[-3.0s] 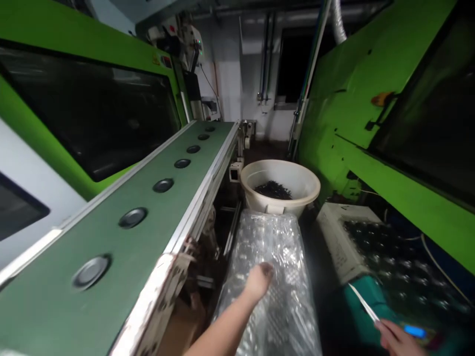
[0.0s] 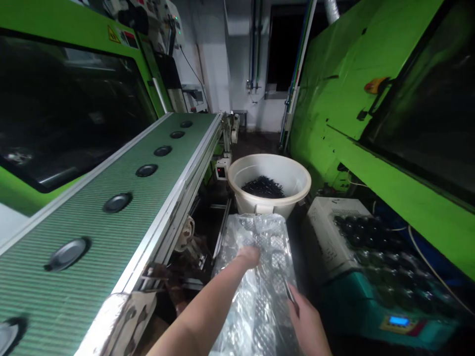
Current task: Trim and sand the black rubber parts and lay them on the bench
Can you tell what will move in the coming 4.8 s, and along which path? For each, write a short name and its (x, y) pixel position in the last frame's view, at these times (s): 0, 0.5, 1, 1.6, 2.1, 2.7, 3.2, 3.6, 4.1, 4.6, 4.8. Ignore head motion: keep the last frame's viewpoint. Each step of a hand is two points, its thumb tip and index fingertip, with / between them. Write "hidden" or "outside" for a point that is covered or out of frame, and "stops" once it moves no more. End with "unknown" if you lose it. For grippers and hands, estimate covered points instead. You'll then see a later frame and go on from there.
slim silver utility knife: (290, 295) (275, 341) outside outside outside outside outside outside outside outside outside
clear plastic wrapping bag: (255, 282) (254, 291) (254, 301) (254, 304) (252, 301) (251, 318) (254, 304) (260, 298) stops
right hand: (290, 297)/(286, 282) (273, 347)/(270, 328) outside outside outside outside outside outside outside outside outside

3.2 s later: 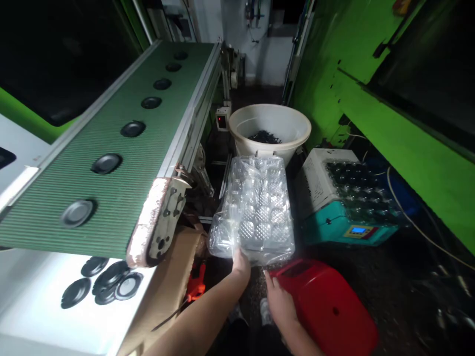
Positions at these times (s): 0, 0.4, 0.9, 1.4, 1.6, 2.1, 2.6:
slim silver utility knife: (266, 276) (268, 275) (269, 279) (269, 283) (264, 276) (264, 288) (263, 279)
left hand: (257, 270)/(255, 263) (258, 274)/(253, 270) (252, 278)/(247, 274) (257, 273)/(253, 266) (253, 269)/(249, 267) (242, 276)/(238, 277) (251, 280)/(250, 273)
right hand: (270, 289)/(268, 272) (280, 289)/(268, 272) (292, 303)/(281, 288) (278, 298)/(270, 280) (273, 291)/(264, 273) (274, 301)/(265, 287) (268, 290)/(264, 275)

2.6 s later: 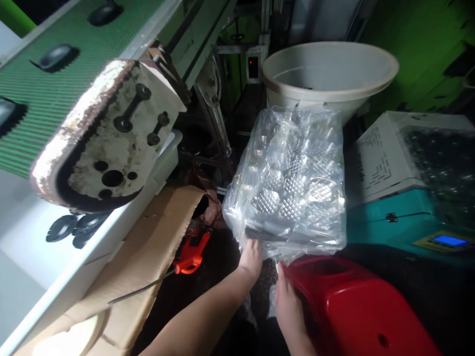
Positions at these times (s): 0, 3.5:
slim silver utility knife: (278, 269) (395, 281)
clear plastic wrapping bag: (289, 184) (277, 181)
left hand: (262, 265)/(261, 257) (258, 246)/(264, 238)
right hand: (283, 285)/(281, 265) (355, 266)/(354, 263)

